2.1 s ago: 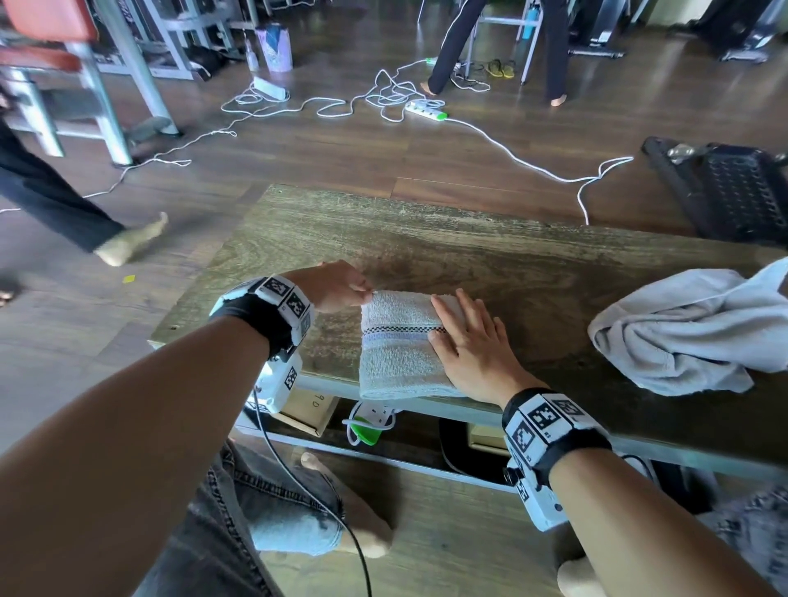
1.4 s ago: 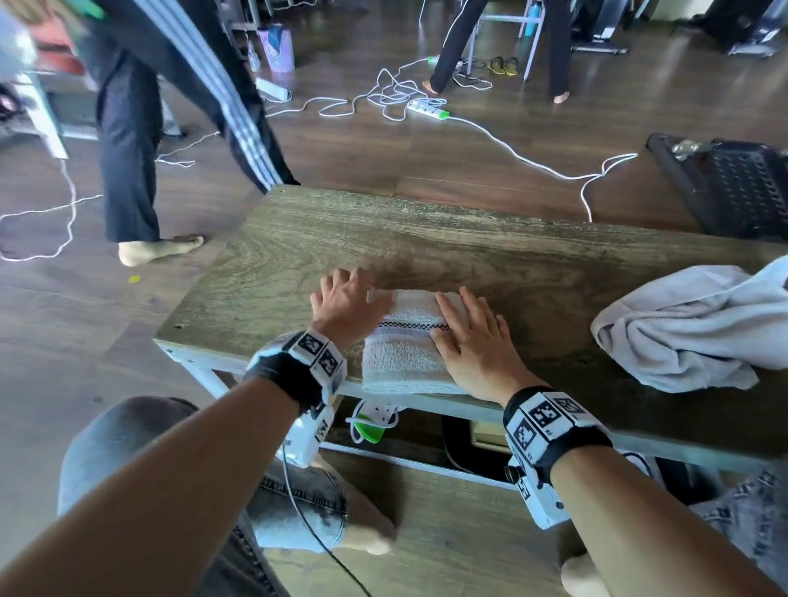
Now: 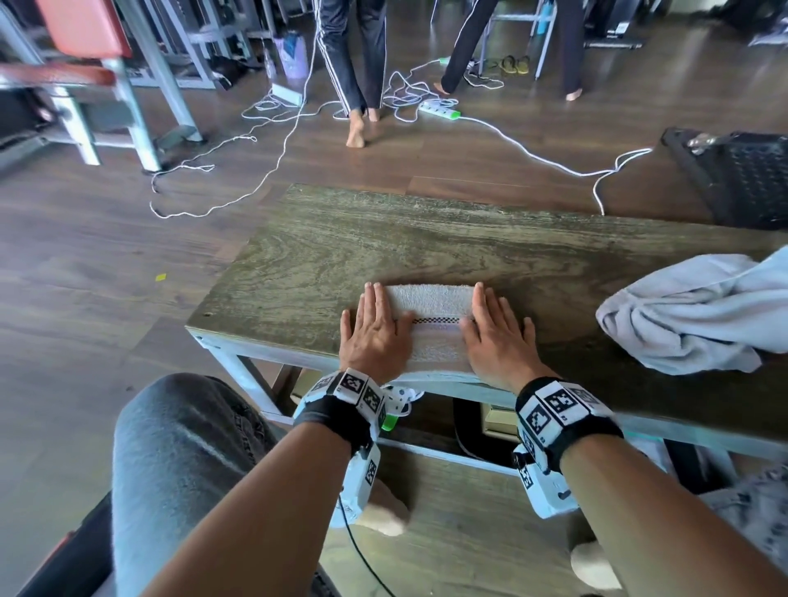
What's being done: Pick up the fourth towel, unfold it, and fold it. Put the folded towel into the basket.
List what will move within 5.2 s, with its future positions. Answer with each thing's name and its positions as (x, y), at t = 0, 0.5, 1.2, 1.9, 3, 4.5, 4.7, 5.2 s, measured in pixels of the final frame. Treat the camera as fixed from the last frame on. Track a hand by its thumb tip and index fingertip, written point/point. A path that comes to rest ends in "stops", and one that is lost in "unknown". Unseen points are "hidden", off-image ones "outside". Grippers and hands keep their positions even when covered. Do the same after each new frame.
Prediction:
light grey towel with checkered stripe: (431, 330) (434, 352) (317, 322) outside (204, 506) (155, 554) (155, 554) hidden
left hand: (410, 308)/(379, 283) (405, 329)/(386, 328) (271, 288)/(270, 283) outside (178, 510)/(180, 513) (51, 456)/(75, 463) (1, 432)/(21, 448) (253, 268)/(260, 284)
right hand: (466, 320)/(478, 287) (473, 337)/(492, 318) (360, 274)/(369, 277) (65, 406)/(66, 357) (210, 482)/(202, 471) (99, 428)/(92, 443) (85, 407)/(78, 418) (298, 271)/(290, 255)

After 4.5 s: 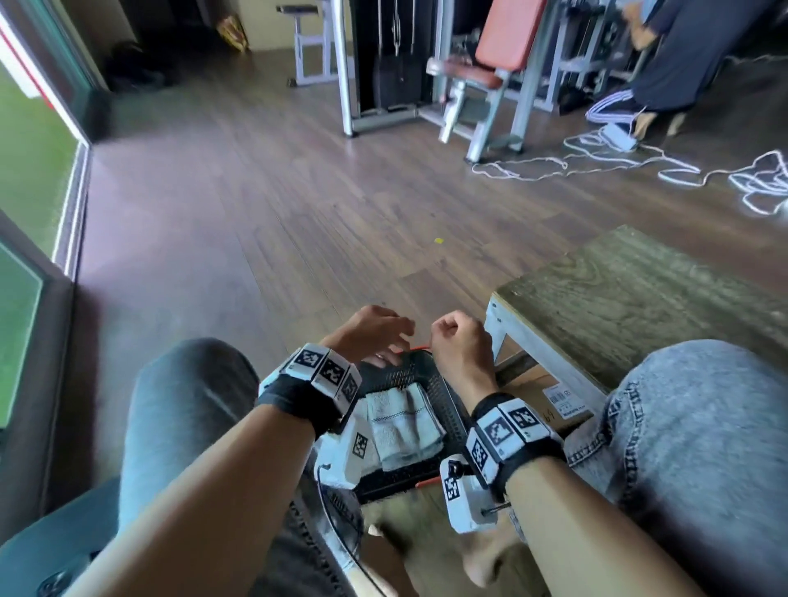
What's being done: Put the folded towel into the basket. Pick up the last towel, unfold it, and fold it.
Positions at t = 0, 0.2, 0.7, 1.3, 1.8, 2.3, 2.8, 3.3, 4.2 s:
left hand: (411, 324)/(412, 337) (422, 295)/(424, 311) (667, 292)/(668, 308) outside outside outside outside outside outside
right hand: (440, 326)/(430, 332) (459, 311)/(449, 314) (706, 316)/(699, 298) outside outside outside outside outside outside

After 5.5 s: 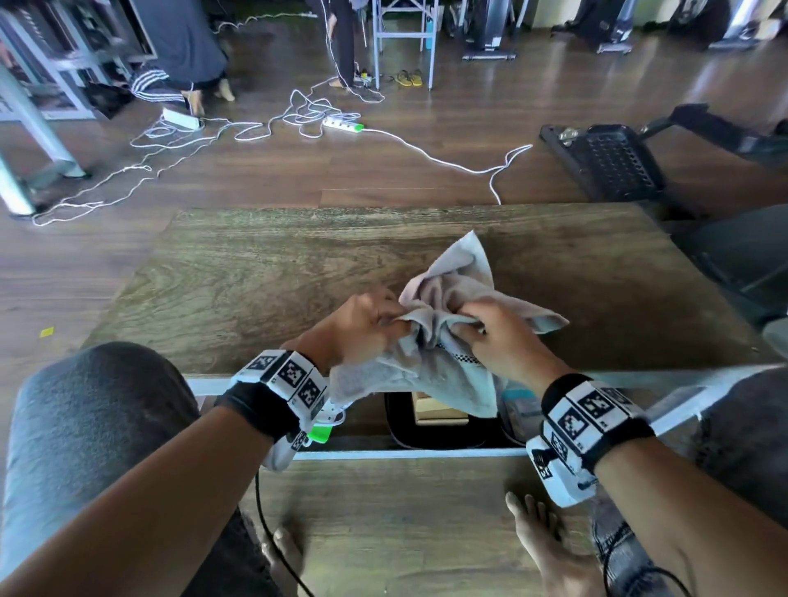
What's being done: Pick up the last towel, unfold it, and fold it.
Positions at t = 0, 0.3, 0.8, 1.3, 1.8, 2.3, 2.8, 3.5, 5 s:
light grey towel with checkered stripe: (443, 335) (438, 334) (422, 340) (404, 147) (396, 160) (391, 216) (398, 263) (396, 337) (413, 306)
left hand: (410, 326)/(410, 332) (416, 343)/(422, 340) (415, 340)/(402, 348) (334, 118)/(326, 131) (319, 124)/(321, 131) (310, 230)/(303, 236) (281, 251)/(259, 270) (285, 276)/(284, 288) (423, 282)/(426, 266)
right hand: (456, 325)/(455, 333) (456, 330)/(457, 337) (446, 332)/(442, 339) (469, 99)/(465, 111) (479, 119)/(477, 129) (480, 239)/(486, 239) (534, 258)/(546, 275) (503, 269)/(506, 280) (435, 280)/(434, 257)

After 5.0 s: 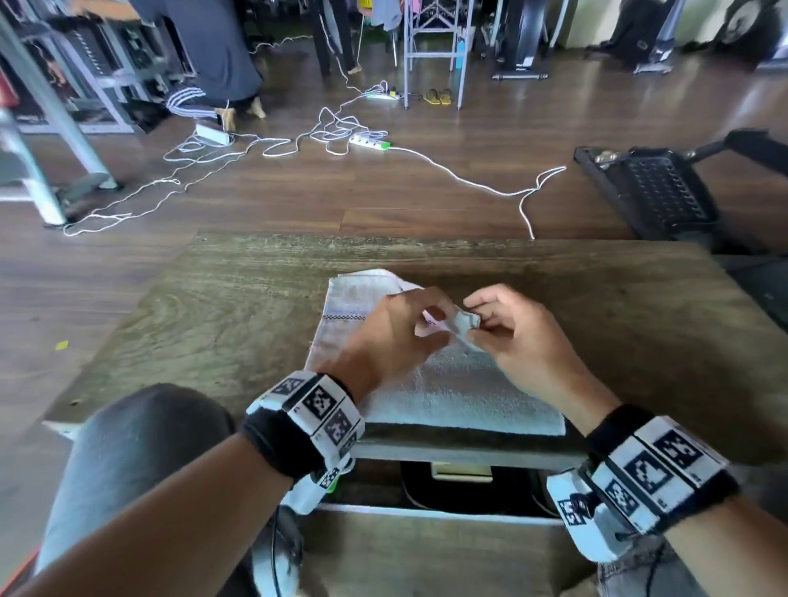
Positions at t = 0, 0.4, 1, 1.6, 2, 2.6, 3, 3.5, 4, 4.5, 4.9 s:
left hand: (451, 339)/(455, 320) (460, 314)/(449, 305) (466, 319)/(461, 316) (459, 302)/(455, 300) (460, 306)/(458, 301) (463, 307)/(457, 307) (460, 306)/(459, 308) (459, 309)/(458, 311) (470, 317)/(466, 318) (455, 317)/(442, 320) (405, 305)/(397, 302)
right hand: (465, 337)/(464, 310) (469, 315)/(466, 304) (500, 296)/(499, 283) (477, 306)/(469, 298) (479, 306)/(472, 305) (480, 309)/(472, 304) (481, 309)/(473, 307) (476, 306)/(470, 313) (471, 314)/(471, 316) (506, 287)/(495, 289) (574, 283)/(562, 283)

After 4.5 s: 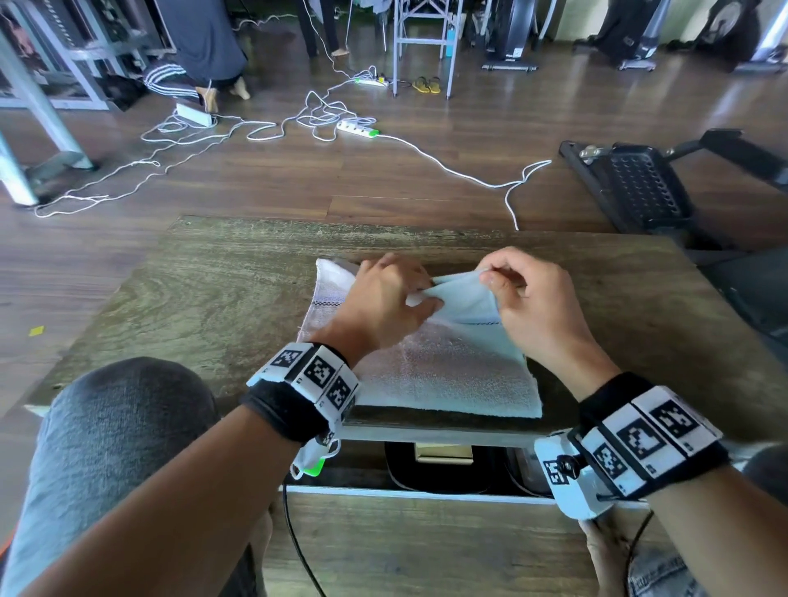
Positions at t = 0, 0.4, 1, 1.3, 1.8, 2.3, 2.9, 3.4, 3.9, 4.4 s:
light grey towel with checkered stripe: (428, 343) (430, 357) (439, 398) (438, 398) (474, 381) (443, 323) (398, 135) (374, 408) (383, 336) (383, 335)
left hand: (440, 304)/(427, 307) (392, 291)/(384, 289) (375, 317)/(366, 316) (326, 293)/(330, 296) (317, 232)/(328, 222) (287, 181)/(290, 161) (237, 33)/(206, 48) (278, 356)/(284, 347) (291, 284)/(291, 286) (301, 298)/(298, 296)
right hand: (489, 275)/(478, 277) (553, 272)/(542, 272) (583, 302)/(573, 303) (599, 278)/(586, 281) (641, 209)/(626, 216) (624, 161)/(607, 171) (630, 68)/(617, 65) (541, 345)/(542, 363) (497, 280)/(489, 291) (472, 295)/(473, 300)

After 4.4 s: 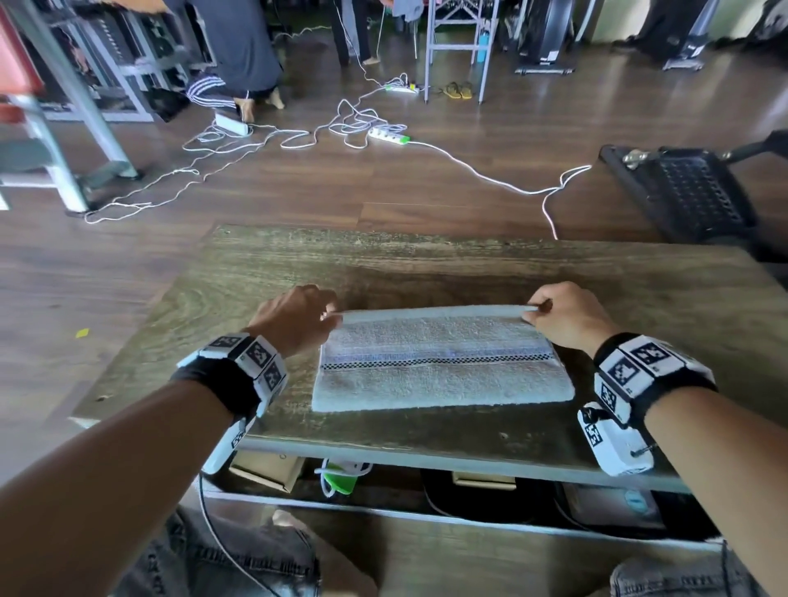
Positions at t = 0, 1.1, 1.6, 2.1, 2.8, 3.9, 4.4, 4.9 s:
light grey towel with checkered stripe: (440, 358) (478, 410) (473, 417) (473, 417) (473, 417) (473, 417) (471, 413) (595, 442)
left hand: (342, 311)/(338, 308) (365, 360)/(334, 385) (377, 380)/(381, 357) (448, 378)/(448, 357) (439, 376)/(421, 329) (383, 361)/(337, 326) (373, 364)/(342, 350) (567, 332)/(538, 328)
right hand: (524, 312)/(526, 317) (593, 394)/(597, 405) (577, 398)/(578, 377) (497, 385)/(493, 366) (491, 379)/(503, 334) (464, 376)/(471, 324) (451, 388)/(461, 343) (592, 328)/(543, 364)

